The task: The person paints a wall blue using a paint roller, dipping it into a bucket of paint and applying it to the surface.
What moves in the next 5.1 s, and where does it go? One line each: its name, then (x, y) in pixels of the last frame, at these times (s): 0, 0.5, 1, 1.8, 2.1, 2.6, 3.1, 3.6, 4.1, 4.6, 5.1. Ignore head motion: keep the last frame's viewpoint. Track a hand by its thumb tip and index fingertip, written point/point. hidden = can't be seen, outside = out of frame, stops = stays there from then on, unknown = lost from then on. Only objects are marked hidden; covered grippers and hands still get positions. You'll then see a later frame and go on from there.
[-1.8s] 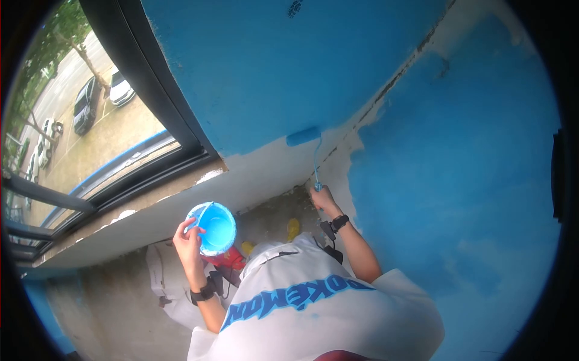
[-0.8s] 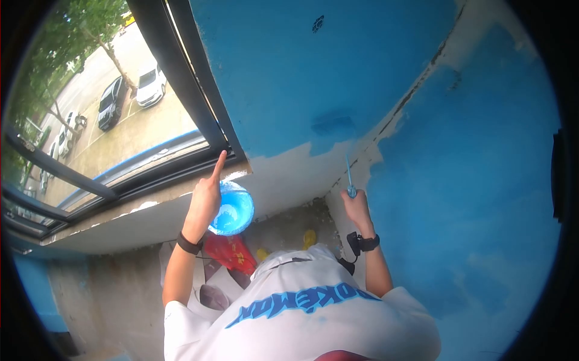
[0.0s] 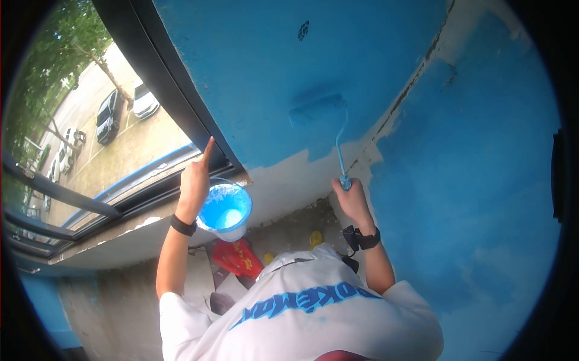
small blue paint roller: (337, 138) (334, 135) (333, 133) (320, 173) (319, 180) (321, 159) (314, 177) (316, 176) (303, 182) (324, 169) (326, 165)
small bucket of blue paint: (224, 209) (228, 209) (225, 207) (189, 222) (188, 223) (200, 229) (222, 239) (232, 246) (197, 201) (197, 159) (199, 161)
black-framed sliding window pane: (101, 132) (104, 132) (97, 127) (73, 167) (70, 172) (82, 169) stops
left hand: (199, 171)/(209, 138) (200, 169)/(210, 137) (197, 168)/(204, 140) (156, 188)/(151, 163) (153, 196)/(146, 173) (173, 212)/(157, 194) (197, 230)/(188, 218) (216, 237)/(208, 226) (163, 187)/(154, 169) (174, 137)/(172, 124) (176, 136)/(175, 124)
right hand: (335, 180)/(343, 194) (329, 177)/(336, 191) (326, 173)/(334, 188) (319, 200)/(322, 207) (321, 208)/(325, 214) (325, 194)/(333, 206) (321, 207)/(324, 214) (317, 210)/(325, 222) (314, 211)/(317, 218) (327, 204)/(333, 214) (327, 199)/(333, 209)

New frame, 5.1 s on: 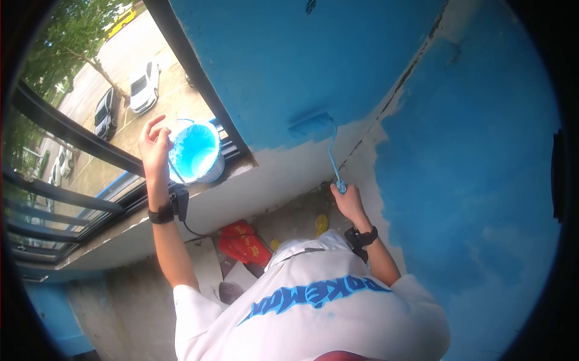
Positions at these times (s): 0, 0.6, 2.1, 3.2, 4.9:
small blue paint roller: (330, 149) (328, 142) (317, 143) (316, 145) hidden
left hand: (167, 129)/(166, 116) (168, 119)/(168, 109) (284, 319)/(282, 313) (277, 329)/(255, 299) unknown

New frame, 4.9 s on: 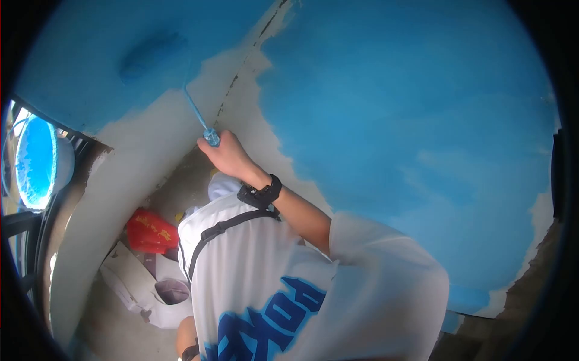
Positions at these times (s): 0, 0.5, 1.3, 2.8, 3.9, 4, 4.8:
small blue paint roller: hidden (278, 26) (246, 74) (190, 84) (179, 91) (165, 98) (135, 130)
small bucket of blue paint: (42, 162) (42, 162) (41, 159) (125, 269) (118, 263) (117, 266) (119, 270)

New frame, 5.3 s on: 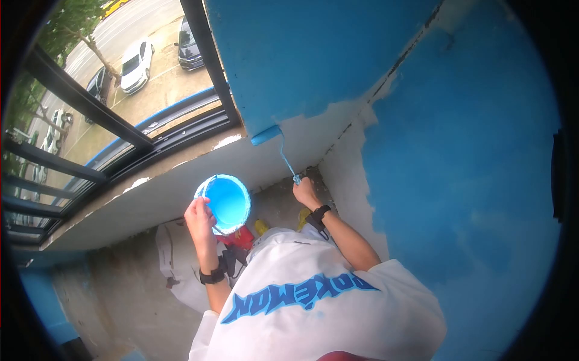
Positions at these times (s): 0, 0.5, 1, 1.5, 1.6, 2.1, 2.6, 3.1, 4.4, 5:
small blue paint roller: (281, 151) (283, 176) (276, 180) (277, 181) (278, 179) (281, 181) (283, 181) (286, 177) (295, 176) (300, 174)
small bucket of blue paint: (223, 204) (245, 183) (267, 183) (270, 180) (271, 179) (276, 180) (280, 181) (274, 174) (275, 169) (275, 169)
left hand: (200, 197)/(208, 203) (226, 174)/(237, 181) (251, 167)/(261, 178) (263, 168)/(266, 177) (263, 168)/(267, 176) (269, 167)/(273, 175) (269, 165)/(274, 174) (265, 158)/(270, 167) (259, 155)/(266, 161) (258, 154)/(265, 160)
right hand: (296, 182)/(299, 187) (328, 202)/(337, 204) (305, 184)/(306, 186) (309, 185)/(308, 187) (310, 185)/(310, 187) (306, 193)/(322, 197) (313, 192)/(326, 191) (328, 195)/(333, 191) (333, 203)/(338, 201) (336, 203)/(340, 202)

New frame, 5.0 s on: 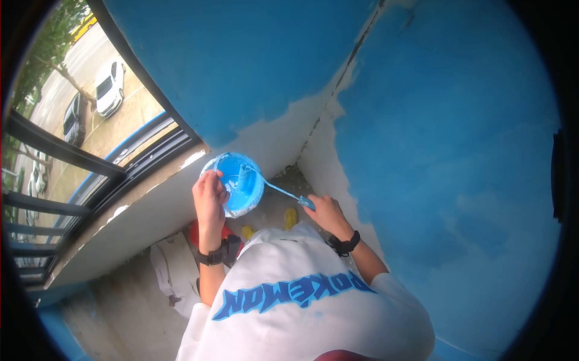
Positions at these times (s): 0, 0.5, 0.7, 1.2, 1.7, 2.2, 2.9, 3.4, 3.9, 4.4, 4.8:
small blue paint roller: (266, 182) (333, 97) (342, 83) (338, 100) (329, 123) (355, 74) (308, 137) (341, 104) (330, 75) (318, 93) (339, 61)
small bucket of blue paint: (233, 184) (235, 183) (235, 189) (208, 210) (206, 212) (208, 211) (204, 216) (207, 213) stops
left hand: (213, 172)/(221, 177) (214, 173)/(221, 177) (209, 178)/(217, 184) (185, 205)/(193, 208) (177, 211)/(185, 212) (180, 209)/(188, 211) (176, 215)/(183, 217) (179, 211)/(186, 214) stops
right hand: (307, 206)/(312, 204) (339, 140)/(346, 154) (345, 120)/(353, 136) (326, 130)/(336, 140) (320, 156)/(330, 164) (338, 110)/(350, 123) (312, 168)/(316, 176) (333, 142)/(339, 152) (318, 113)/(323, 126) (307, 129)/(310, 142) (321, 99)/(322, 114)

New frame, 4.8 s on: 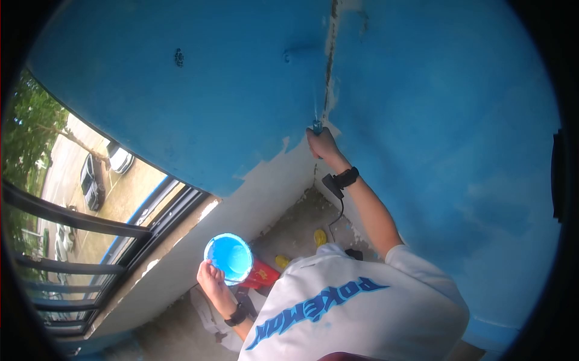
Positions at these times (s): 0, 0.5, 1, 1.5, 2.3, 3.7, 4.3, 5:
small blue paint roller: (314, 86) (306, 157) (336, 91) (329, 70) (312, 78) (306, 151) (294, 161) (278, 166)
small bucket of blue paint: (229, 259) (227, 264) (230, 264) (230, 266) (232, 264) hidden (224, 268) (218, 265)
right hand: (308, 129)/(313, 143) (315, 188)/(320, 193) (338, 137)/(347, 148) (325, 114)/(333, 125) (289, 127)/(303, 140) (313, 193)/(324, 202) (302, 192)/(309, 198) (290, 196)/(296, 202)

